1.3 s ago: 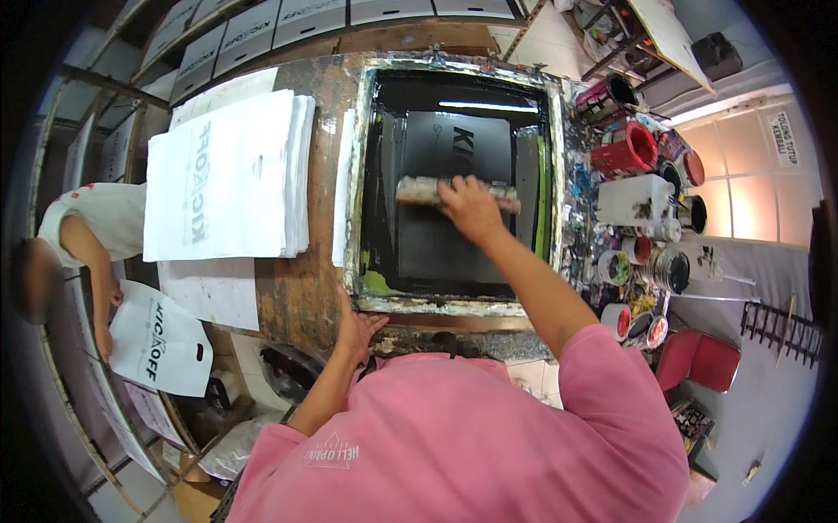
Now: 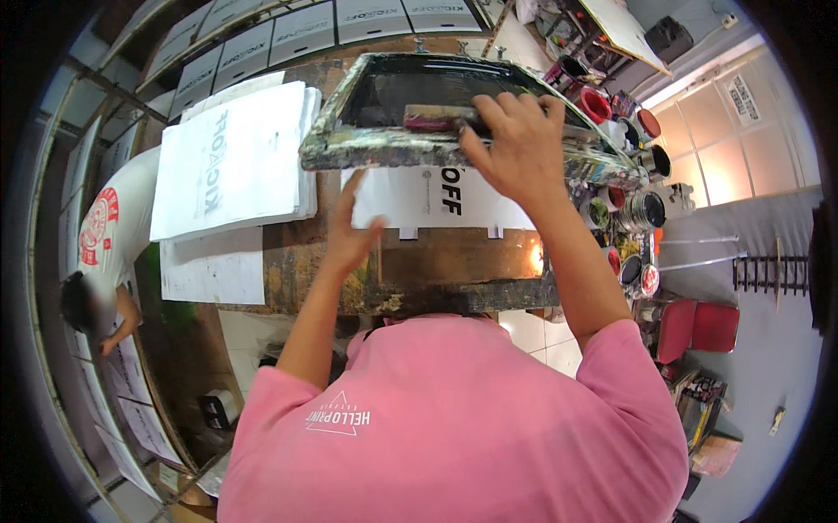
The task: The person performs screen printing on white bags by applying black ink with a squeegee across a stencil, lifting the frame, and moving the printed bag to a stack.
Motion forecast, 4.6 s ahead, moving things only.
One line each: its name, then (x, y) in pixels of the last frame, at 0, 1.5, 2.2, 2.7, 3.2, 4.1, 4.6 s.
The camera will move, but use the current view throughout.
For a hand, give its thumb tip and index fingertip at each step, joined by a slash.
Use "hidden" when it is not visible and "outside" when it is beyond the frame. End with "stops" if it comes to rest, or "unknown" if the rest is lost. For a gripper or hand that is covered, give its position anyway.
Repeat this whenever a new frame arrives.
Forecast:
wooden squeegee: (458, 120) (460, 59) (446, 99) (461, 220) (455, 232) (457, 177) (468, 141)
ink-stained screen printing frame: (461, 115) (459, 82) (443, 164) (445, 158) (445, 161) (446, 160) (462, 125)
white KICKOFF bag: (439, 199) (254, 193) (246, 192) stops
left hand: (382, 218)/(366, 177) (190, 191)/(162, 184) (343, 258)/(372, 268) (349, 251)/(380, 257) (354, 248)/(377, 266) (350, 249)/(379, 263) (352, 230)/(373, 186)
right hand: (466, 131)/(484, 108) (462, 55)/(484, 25) (439, 104)/(431, 94) (451, 235)/(446, 213) (446, 248)/(441, 225) (455, 183)/(457, 172) (470, 153)/(487, 132)

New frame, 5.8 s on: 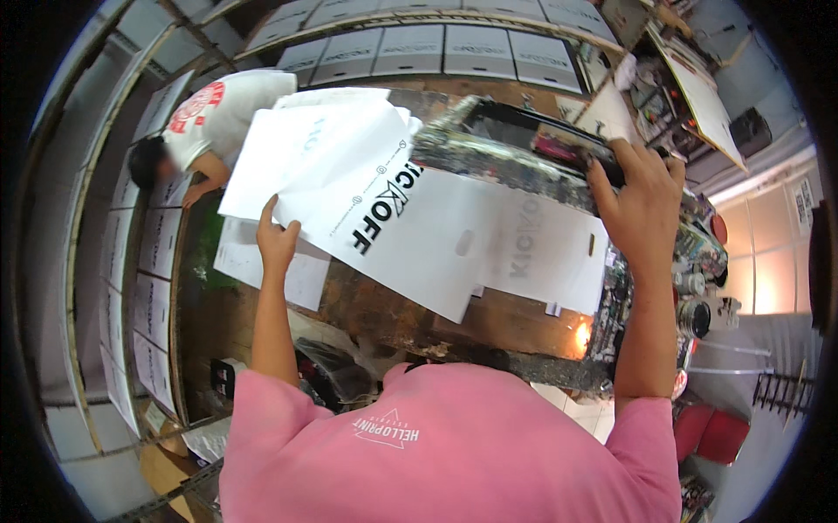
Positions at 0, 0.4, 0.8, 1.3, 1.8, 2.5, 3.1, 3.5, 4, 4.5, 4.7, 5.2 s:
wooden squeegee: (576, 152) (559, 203) (533, 180) (525, 235) (513, 305) (532, 169) (524, 297) (560, 192) (570, 133) (569, 143) (568, 145) (524, 279)
ink-stained screen printing frame: (557, 160) (547, 193) (520, 221) (523, 223) (526, 221) (519, 224) (531, 221) (559, 195) (561, 153) (563, 164) (566, 165) (533, 215)
white KICKOFF bag: (382, 216) (343, 190) (343, 190) (343, 190) (343, 190) (343, 190) (343, 190) (343, 190) hidden hidden hidden hidden
white KICKOFF bag: (540, 248) (540, 248) (540, 248) (540, 248) (540, 248) (540, 248) (540, 248) (540, 248) (527, 230) (389, 223) (333, 203) (331, 201)
left hand: (293, 225)/(275, 196) (408, 269)/(425, 233) (399, 285)/(423, 298) (397, 289)/(429, 301) (404, 282)/(431, 298) (403, 289)/(421, 312) (404, 282)/(433, 289) (466, 285)/(440, 244) (485, 237)/(469, 208) (291, 231)/(274, 207) (248, 223)/(232, 203) (401, 282)/(438, 278)
right hand: (590, 165)/(613, 150) (566, 217)/(593, 174) (532, 191)/(527, 174) (514, 244)/(516, 225) (499, 316)/(503, 296) (521, 174)/(526, 164) (517, 308)/(524, 288) (566, 203)/(589, 190) (585, 144)/(607, 134) (582, 156)/(605, 143) (579, 157)/(602, 147) (532, 293)/(529, 272)

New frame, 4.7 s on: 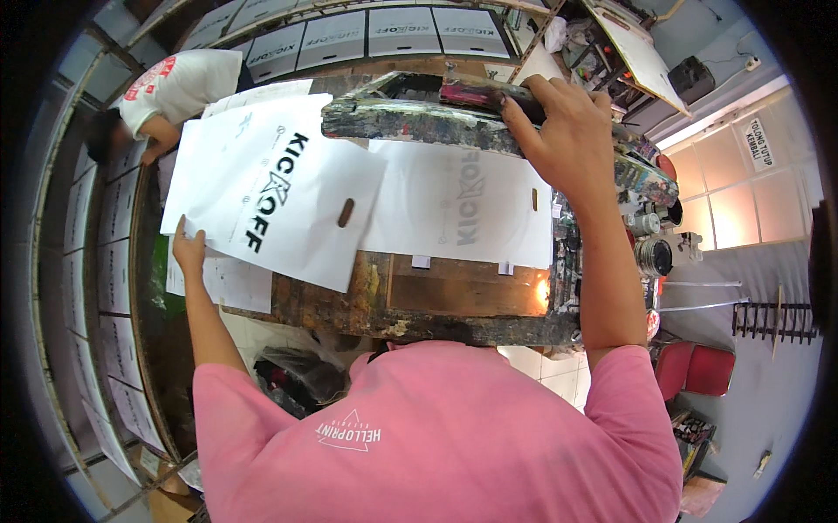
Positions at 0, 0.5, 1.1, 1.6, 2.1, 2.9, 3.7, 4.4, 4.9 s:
wooden squeegee: (495, 98) (474, 243) (472, 164) (467, 257) (465, 178) (472, 261) (485, 118) (491, 108) (475, 239)
ink-stained screen printing frame: (495, 118) (475, 179) (468, 192) (473, 188) (466, 193) (469, 183) (488, 126) (485, 116) (474, 173)
white KICKOFF bag: (458, 203) hidden hidden hidden hidden hidden (461, 212) (315, 206) (266, 165)
left hand: (198, 232)/(181, 215) (350, 263)/(388, 256) (358, 280)/(387, 287) (363, 267)/(391, 282) (365, 275)/(386, 295) (360, 265)/(385, 278) (432, 255)/(398, 221) (222, 229)/(204, 210) (335, 253)/(378, 241)
right hand: (507, 107)/(531, 96) (485, 256)/(478, 235) (458, 170)/(465, 160) (454, 270)/(457, 247) (453, 188)/(454, 170) (467, 274)/(468, 253) (495, 129)/(522, 114) (505, 115)/(530, 100) (485, 251)/(476, 225)

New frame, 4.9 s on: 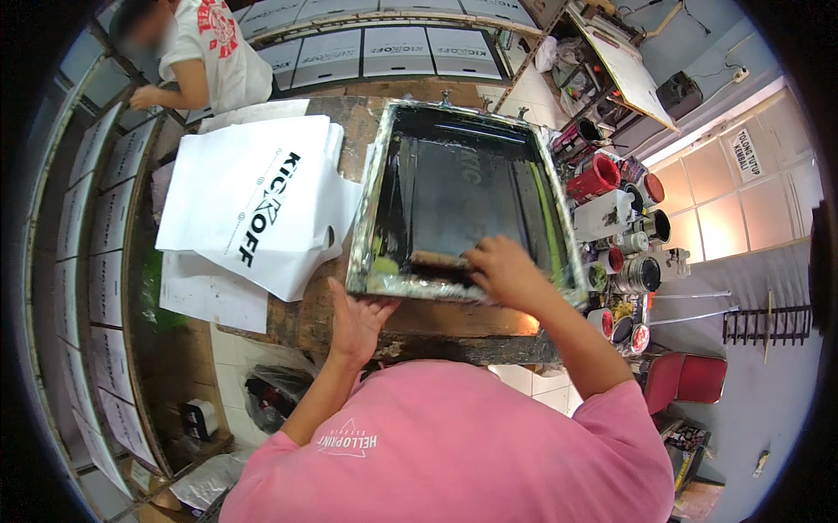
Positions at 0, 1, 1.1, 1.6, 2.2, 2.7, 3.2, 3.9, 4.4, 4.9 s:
wooden squeegee: (465, 264) (460, 289) (458, 281) (452, 229) (454, 182) (470, 244) (481, 150) (484, 112) (497, 139) (461, 163)
ink-stained screen printing frame: (463, 199) (460, 209) (459, 210) (455, 215) (452, 217) (476, 205) (484, 160) (484, 129) (499, 154) (454, 212)
white KICKOFF bag: (464, 234) (464, 234) (464, 234) (464, 234) (464, 234) (464, 234) (449, 243) (361, 232) (288, 202) (276, 213)
left hand: (328, 279)/(369, 267) (349, 293)/(372, 299) (347, 291)/(373, 299) (344, 293)/(374, 309) (341, 294)/(370, 311) (313, 286)/(365, 268) (412, 294)/(377, 258) (261, 251)/(242, 228) (298, 216)/(290, 192) (341, 295)/(367, 305)
right hand: (474, 275)/(465, 250) (447, 302)/(449, 281) (446, 298)/(448, 276) (442, 242)/(441, 221) (457, 190)/(461, 185) (474, 258)/(486, 230) (492, 161)/(517, 149) (499, 116)/(523, 108) (507, 152)/(534, 114) (462, 172)/(456, 156)

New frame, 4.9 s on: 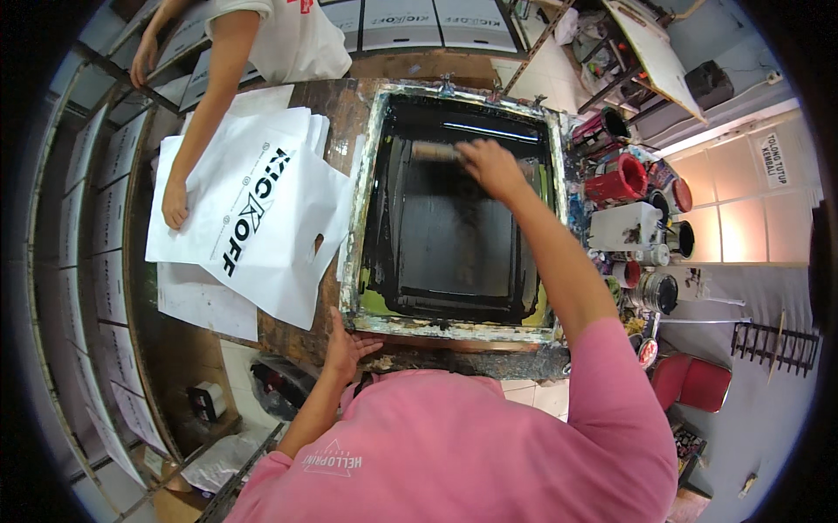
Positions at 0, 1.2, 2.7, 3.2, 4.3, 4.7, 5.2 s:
wooden squeegee: (465, 156) (455, 255) (482, 189) (486, 133) (469, 191) (466, 176) (456, 295)
ink-stained screen printing frame: (456, 212) (456, 215) (480, 203) (480, 158) (459, 213) stops
white KICKOFF bag: hidden hidden (445, 250) (449, 246) (254, 212) stops
left hand: (330, 307)/(361, 311) (339, 304)/(367, 317) (408, 306)/(371, 263) (365, 262)/(346, 234) (332, 306)/(371, 309) (333, 315)/(359, 321) (334, 302)/(363, 317)
right hand: (466, 166)/(459, 147) (442, 271)/(444, 247) (500, 205)/(529, 179) (515, 148)/(544, 126) (467, 205)/(459, 181) (450, 185)/(452, 169) (444, 310)/(444, 287)

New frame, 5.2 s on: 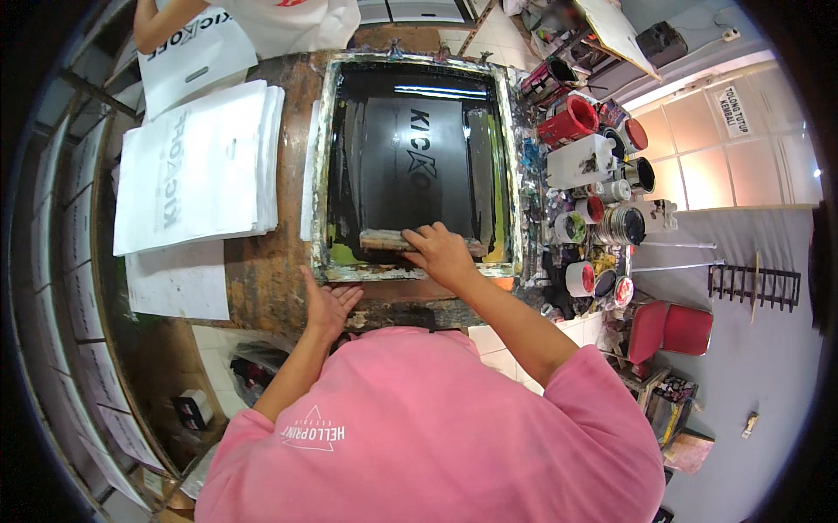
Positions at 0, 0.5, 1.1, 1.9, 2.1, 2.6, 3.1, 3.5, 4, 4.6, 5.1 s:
wooden squeegee: (420, 243) (413, 163) (411, 174) (426, 108) (422, 79) (429, 38) (431, 66) (427, 65) (426, 70) (425, 80) (429, 71)
ink-stained screen printing frame: (418, 167) (413, 170) (408, 168) (421, 118) (420, 101) (424, 61) (417, 89) (420, 91) (417, 95) (421, 100) (426, 94)
white KICKOFF bag: hidden hidden hidden (407, 201) (411, 198) (392, 175) (397, 172) (399, 176) (398, 175) (397, 178) (370, 172)
left hand: (300, 267)/(331, 285) (301, 274)/(334, 295) (302, 272)/(341, 280) (374, 258)/(334, 221) (377, 231)/(342, 200) (315, 232)/(306, 209) (310, 209)/(289, 197) (306, 206)/(297, 204) (306, 201)/(298, 201) (309, 192)/(305, 192) (254, 166)/(255, 166)
right hand: (410, 260)/(407, 237) (401, 176)/(399, 157) (410, 183)/(415, 173) (436, 121)/(467, 95) (437, 89)/(474, 71) (447, 44)/(479, 33) (449, 75)/(478, 55) (444, 75)/(474, 53) (444, 81)/(476, 61) (444, 86)/(477, 70) (446, 84)/(475, 60)

